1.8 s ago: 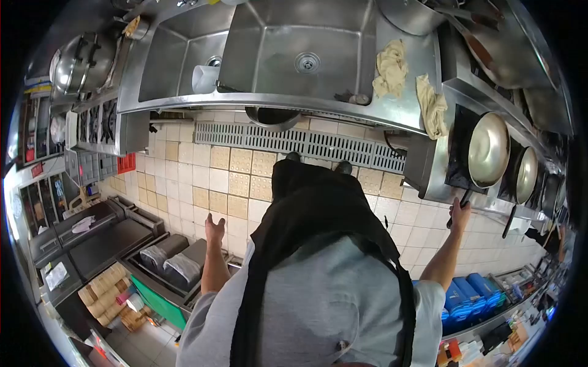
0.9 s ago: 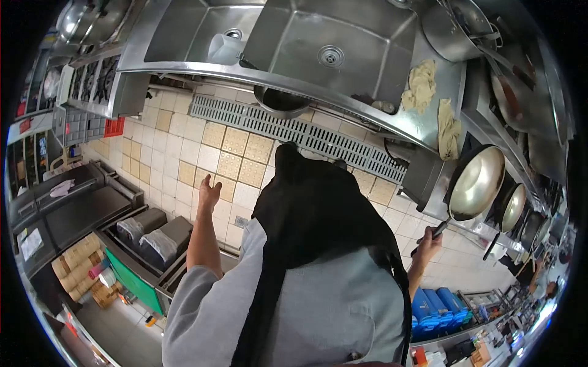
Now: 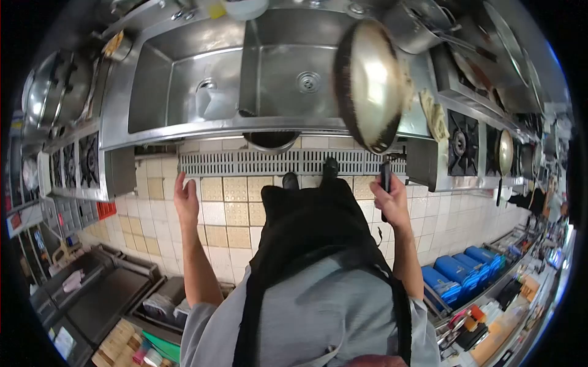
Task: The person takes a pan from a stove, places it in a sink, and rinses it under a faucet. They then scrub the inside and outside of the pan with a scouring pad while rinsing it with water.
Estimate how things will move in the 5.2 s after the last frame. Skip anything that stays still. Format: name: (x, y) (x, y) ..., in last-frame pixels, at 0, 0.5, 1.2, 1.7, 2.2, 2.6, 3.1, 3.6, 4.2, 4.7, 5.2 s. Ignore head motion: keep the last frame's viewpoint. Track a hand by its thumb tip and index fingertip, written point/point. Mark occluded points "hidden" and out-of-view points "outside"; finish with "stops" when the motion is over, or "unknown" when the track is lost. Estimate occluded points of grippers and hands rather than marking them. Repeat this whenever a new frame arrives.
frying pan with black handle: (370, 87) (297, 38) (188, 60) (228, 33) (284, 10) (293, 15) (283, 26) (306, 13) (327, 15) (310, 36) (299, 15)
left hand: (191, 180)/(183, 171) (155, 121)/(144, 99) (125, 36)/(145, 34) (165, 19)/(186, 21) (263, 16)/(264, 7) (274, 22)/(277, 15) (277, 25)/(268, 25) (304, 15)/(295, 7) (329, 8)/outside (312, 27)/(306, 16) (302, 32)/(303, 7)
right hand: (373, 183)/(377, 184) (354, 142)/(359, 136) (314, 100)/(311, 104) (300, 71)/(300, 60) (322, 68)/(320, 54) (348, 45)/(348, 41) (331, 21)/(330, 23) outside outside outside outside

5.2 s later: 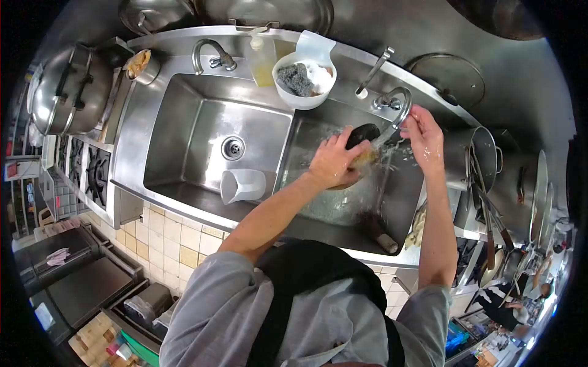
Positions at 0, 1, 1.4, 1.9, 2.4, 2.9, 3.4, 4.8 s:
frying pan with black handle: (360, 151) (347, 152) (354, 153) (362, 154) (359, 152) (361, 156) (359, 156) (359, 148)
curved chrome faucet: (403, 104) (402, 102) (402, 102) (399, 98) (370, 74) (365, 65) (364, 64) (380, 98)
white plastic hanging bowl: (305, 79) (308, 80) (328, 84) stops
left hand: (356, 175)/(369, 143) (343, 172)/(353, 142) (346, 172)/(358, 141) (351, 175)/(367, 147) (348, 178)/(365, 150) (348, 179)/(366, 150) (346, 180)/(362, 150) (354, 162)/(366, 134)
right hand: (408, 118)/(406, 108) (336, 82)/(333, 81) (354, 93)/(351, 88) (402, 117)/(410, 96) (364, 77)/(368, 64) (359, 68)/(364, 61) (357, 67)/(362, 60) (380, 94)/(379, 91)

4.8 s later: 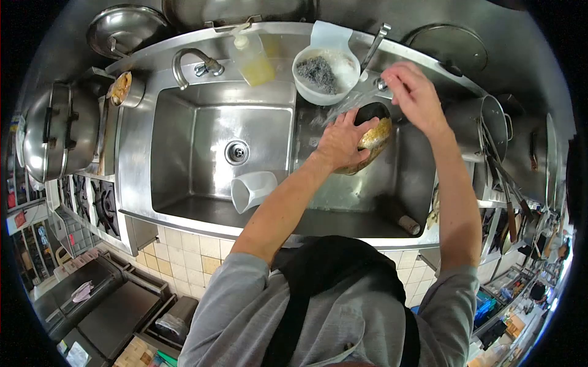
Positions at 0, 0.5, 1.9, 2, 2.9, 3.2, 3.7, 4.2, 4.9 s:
frying pan with black handle: (370, 136) (355, 138) (330, 147) (331, 148) (314, 160) (322, 148) (339, 153) (335, 155) (348, 159)
curved chrome faucet: (386, 81) (394, 76) (404, 92) (403, 91) (407, 78) (398, 86) (386, 82) (397, 82) (410, 83)
left hand: (367, 151)/(376, 120) (357, 137)/(352, 110) (322, 177)/(307, 140) (323, 179)/(308, 141) (317, 183)/(301, 144) (319, 176)/(299, 142) (330, 172)/(315, 133) (331, 149)/(315, 137) (347, 165)/(337, 146)
right hand: (387, 78)/(385, 75) (385, 108)/(385, 100) (401, 76)/(391, 79) (403, 73)/(395, 82) (406, 86)/(399, 84) (410, 92)/(406, 91) (385, 84)/(392, 85) (385, 93)/(390, 91) (315, 78)/(319, 63)

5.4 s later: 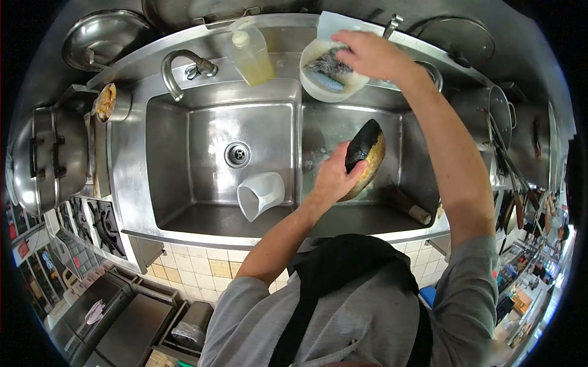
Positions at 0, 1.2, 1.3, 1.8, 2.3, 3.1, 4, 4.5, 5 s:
frying pan with black handle: (364, 159) (378, 164) (385, 162) (398, 162) (398, 148) (399, 168) (397, 156) (403, 140) (403, 165)
steel wool scouring pad: (331, 62) (407, 150) (410, 148) (411, 133) (404, 145) (410, 140) (412, 131) (403, 168) (419, 131)
left hand: (364, 164)/(349, 144) (386, 133)/(385, 120) (396, 134)/(396, 125) (402, 135)/(394, 125) (399, 122)/(394, 121) (390, 158)/(386, 147) (399, 119)/(396, 122) (404, 107)/(405, 113) (403, 133)/(399, 135)
right hand: (341, 52)/(338, 42) (403, 175)/(419, 152) (404, 175)/(420, 150) (411, 144)/(415, 136) (404, 155)/(409, 146) (410, 143)/(411, 139) (413, 143)/(416, 138) (403, 173)/(410, 166) (418, 143)/(423, 136)

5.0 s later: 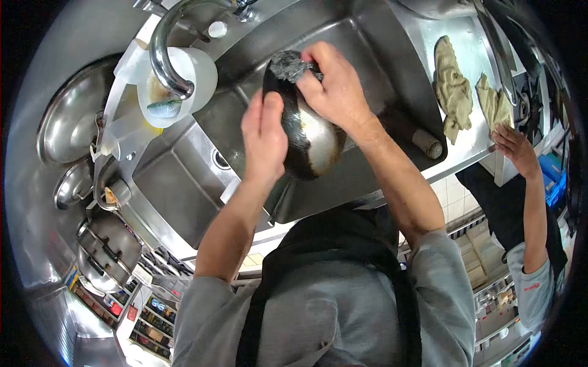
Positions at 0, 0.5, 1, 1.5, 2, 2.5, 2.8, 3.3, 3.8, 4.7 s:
frying pan with black handle: (306, 124) (284, 132) (278, 129) (273, 139) (265, 132) (279, 133) (273, 133) (272, 148) (262, 168) (261, 165)
steel wool scouring pad: (289, 67) (257, 87) (280, 82) (252, 96) (252, 106) (299, 84) (290, 85) (301, 99) (239, 132) (258, 119)
left hand: (269, 89)/(279, 87) (246, 104)/(247, 95) (238, 131)/(243, 116) (234, 124)/(236, 114) (228, 126)/(233, 110) (237, 141)/(238, 128) (235, 144)/(238, 126) (243, 171)/(239, 154) (250, 175)/(215, 167) (275, 180)/(217, 170)
right hand: (303, 82)/(309, 64) (273, 95)/(273, 76) (288, 89)/(293, 76) (264, 95)/(268, 82) (264, 107)/(263, 92) (303, 91)/(307, 81) (292, 91)/(295, 79) (303, 105)/(306, 96) (247, 133)/(247, 120) (257, 123)/(260, 110)

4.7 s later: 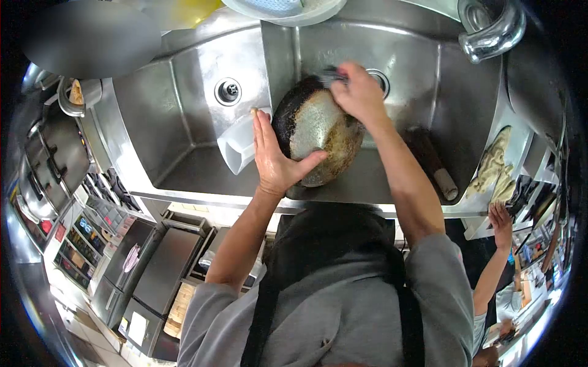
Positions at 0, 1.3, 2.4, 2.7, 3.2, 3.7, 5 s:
frying pan with black handle: (318, 132) (317, 134) (326, 140) (318, 135) (321, 144) (317, 136) (323, 136)
steel wool scouring pad: (332, 78) (305, 79) (292, 114) (335, 87) (277, 110) (312, 80) (324, 74)
left hand: (320, 155)/(258, 112) (321, 153)/(259, 110) (317, 152)/(260, 110) (320, 153)/(256, 112) (321, 152)/(257, 110) (321, 152)/(254, 112) (289, 140)/(260, 111)
right hand: (331, 83)/(337, 70) (314, 85)/(316, 72) (307, 114)/(304, 98) (340, 96)/(345, 86) (289, 112)/(290, 96) (321, 84)/(323, 73) (333, 82)/(337, 71)

